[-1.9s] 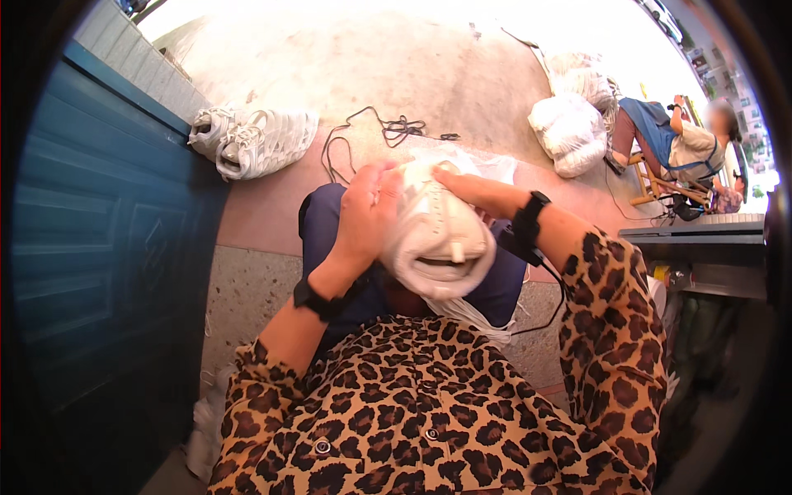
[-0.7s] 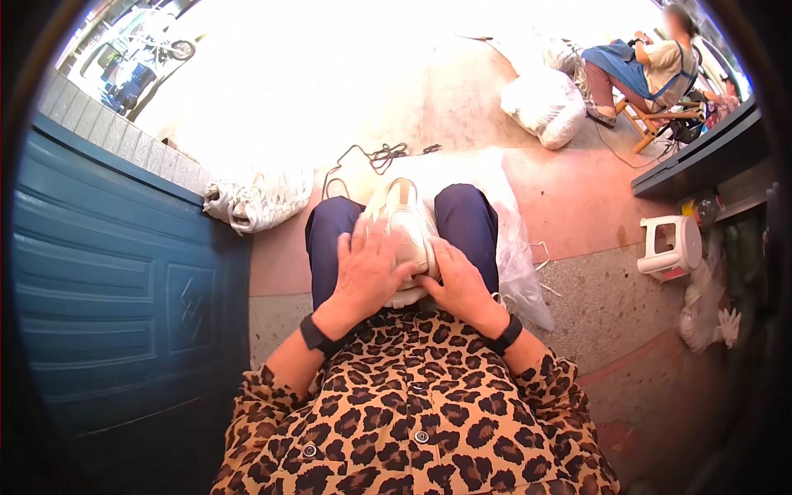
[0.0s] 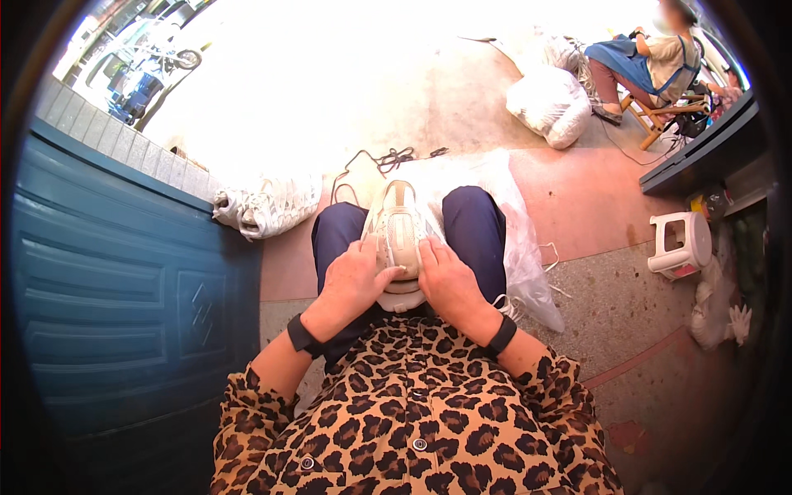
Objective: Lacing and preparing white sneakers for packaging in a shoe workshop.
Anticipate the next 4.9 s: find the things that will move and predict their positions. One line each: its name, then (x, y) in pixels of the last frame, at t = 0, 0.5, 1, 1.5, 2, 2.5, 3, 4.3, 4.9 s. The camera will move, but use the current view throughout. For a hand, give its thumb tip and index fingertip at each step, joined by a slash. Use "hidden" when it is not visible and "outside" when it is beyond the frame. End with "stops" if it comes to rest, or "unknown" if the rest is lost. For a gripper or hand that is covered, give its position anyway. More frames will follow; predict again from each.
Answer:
white sneaker: (401, 241) (397, 241) (405, 250) (405, 245) (406, 249) (406, 248) (406, 248) (407, 257) (408, 243)
flat white shoelace: hidden hidden hidden hidden (471, 313) (517, 268) (435, 266) (404, 223) (373, 220)
left hand: (393, 271)/(378, 240) (360, 250)/(366, 234) (381, 270)/(378, 248) (404, 284)/(413, 259) (419, 304)/(434, 281) (436, 282)/(438, 290) (430, 273)/(427, 289) (400, 233)/(397, 229) (208, 182)/(209, 185)
right hand: (426, 268)/(426, 244) (424, 266)/(416, 235) (429, 280)/(422, 252) (432, 287)/(430, 257) (496, 306)/(494, 301) (586, 257)/(586, 253) (438, 284)/(435, 267) (413, 227)/(412, 224) (456, 252)/(462, 241)

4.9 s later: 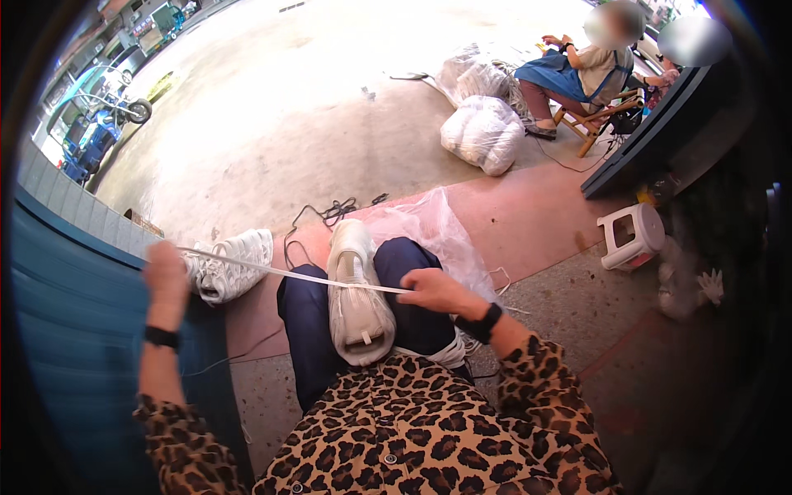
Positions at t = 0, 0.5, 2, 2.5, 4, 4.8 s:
flat white shoelace: (322, 281) (426, 289) (358, 283) (355, 275) (384, 275) (393, 297)
left hand: (169, 256)/(170, 258) (158, 286)/(154, 280) (344, 281)/(345, 282) (357, 283)/(361, 286) (349, 285)/(341, 288) (269, 302)/(272, 281)
right hand: (400, 299)/(405, 288) (613, 294)/(607, 293) (380, 297)/(377, 296) (377, 282)/(374, 278) (358, 290)/(360, 288) (658, 340)/(653, 347)

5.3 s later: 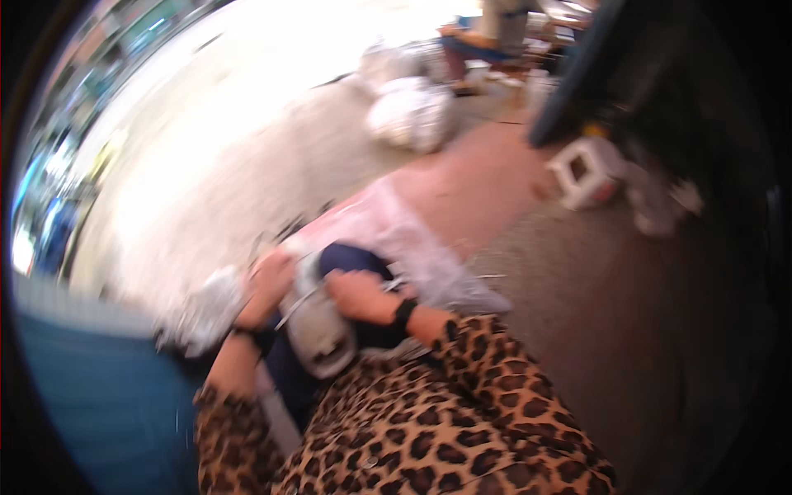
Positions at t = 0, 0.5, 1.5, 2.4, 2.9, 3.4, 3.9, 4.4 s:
white sneaker: (316, 316) (322, 317) (321, 318) (317, 318) (315, 318) (309, 300) (317, 308) (320, 311)
flat white shoelace: (301, 303) (330, 313) (294, 291) (308, 303) (302, 305) (338, 296) (340, 299) (324, 300)
left hand: (292, 264)/(295, 271) (305, 268)/(306, 269) (288, 302)/(287, 302) (296, 316)/(292, 311) (293, 318)/(296, 308) (283, 317)/(292, 315) (317, 321)/(315, 316) (301, 296)/(311, 302)
right hand: (335, 289)/(343, 292) (366, 356)/(381, 355) (304, 295)/(313, 292) (322, 332)/(324, 330) (320, 333)/(322, 330) (287, 320)/(293, 321) (348, 329)/(362, 336) (327, 295)/(323, 305)

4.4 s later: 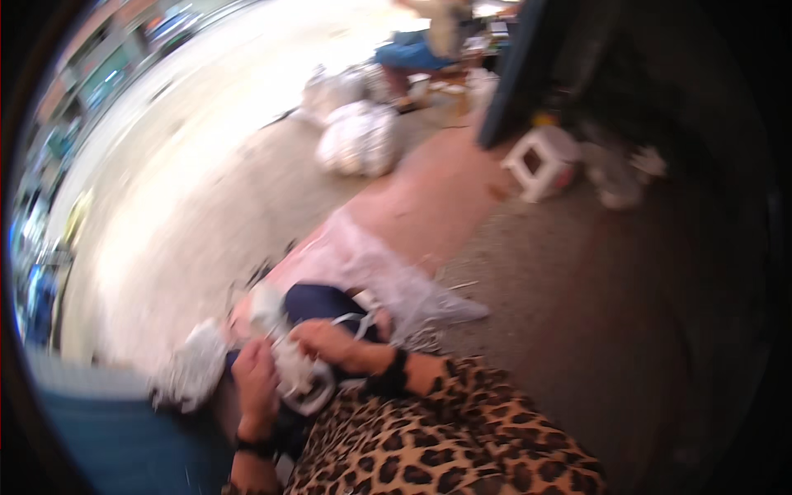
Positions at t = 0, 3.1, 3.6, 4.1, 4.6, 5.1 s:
flat white shoelace: (291, 343) (286, 332) (293, 326) (290, 329) (281, 350) (271, 362)
left hand: (268, 342)/(278, 346) (275, 338)/(273, 331) (285, 333)/(278, 330) (276, 333)/(272, 332) (285, 337)/(283, 337) (276, 341)/(276, 339)

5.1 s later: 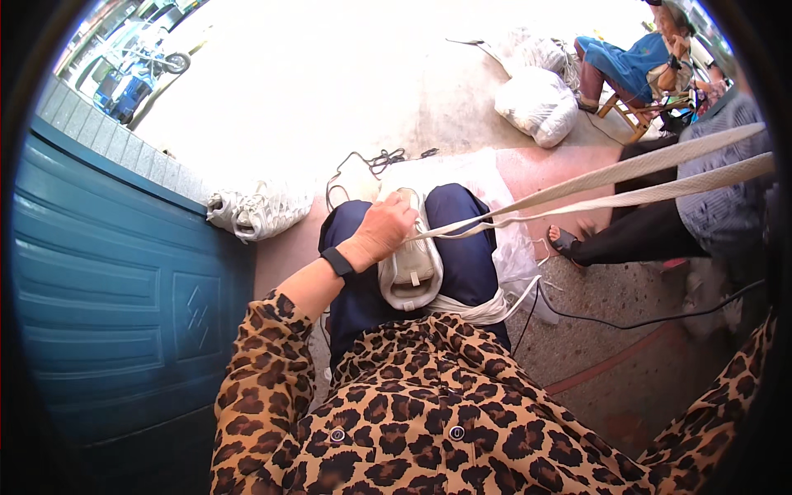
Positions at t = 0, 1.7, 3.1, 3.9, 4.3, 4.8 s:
flat white shoelace: (424, 235) (403, 197) (403, 226) (405, 228) (403, 229) (397, 228)
left hand: (406, 221)/(407, 219) (90, 210)/(87, 223) (376, 231)/(378, 231) (387, 228)/(378, 227) (385, 250)/(383, 238) (381, 243)/(387, 233)
right hand: (733, 98)/(729, 100) (743, 154)/(740, 146) (431, 235)/(437, 237) (426, 242)/(429, 240) (427, 241)/(427, 240) (423, 247)/(421, 243)

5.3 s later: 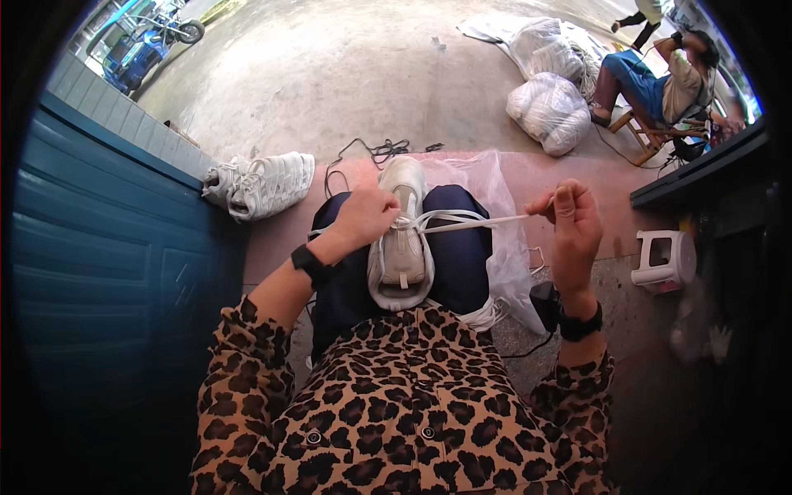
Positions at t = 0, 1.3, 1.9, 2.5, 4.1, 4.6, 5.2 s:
flat white shoelace: (418, 223) (424, 237) (419, 232) (402, 228) stops
left hand: (393, 215)/(392, 213) (395, 216)/(392, 210) (413, 223)/(400, 218) (366, 240)/(360, 241) (168, 136)/(163, 142) (292, 184)/(301, 192) (373, 238)/(379, 240)
right hand: (562, 188)/(550, 191) (767, 250)/(765, 265) (448, 250)/(453, 248) (409, 272)/(412, 270) (767, 237)/(766, 242) (444, 253)/(443, 252) (426, 237)/(422, 233)

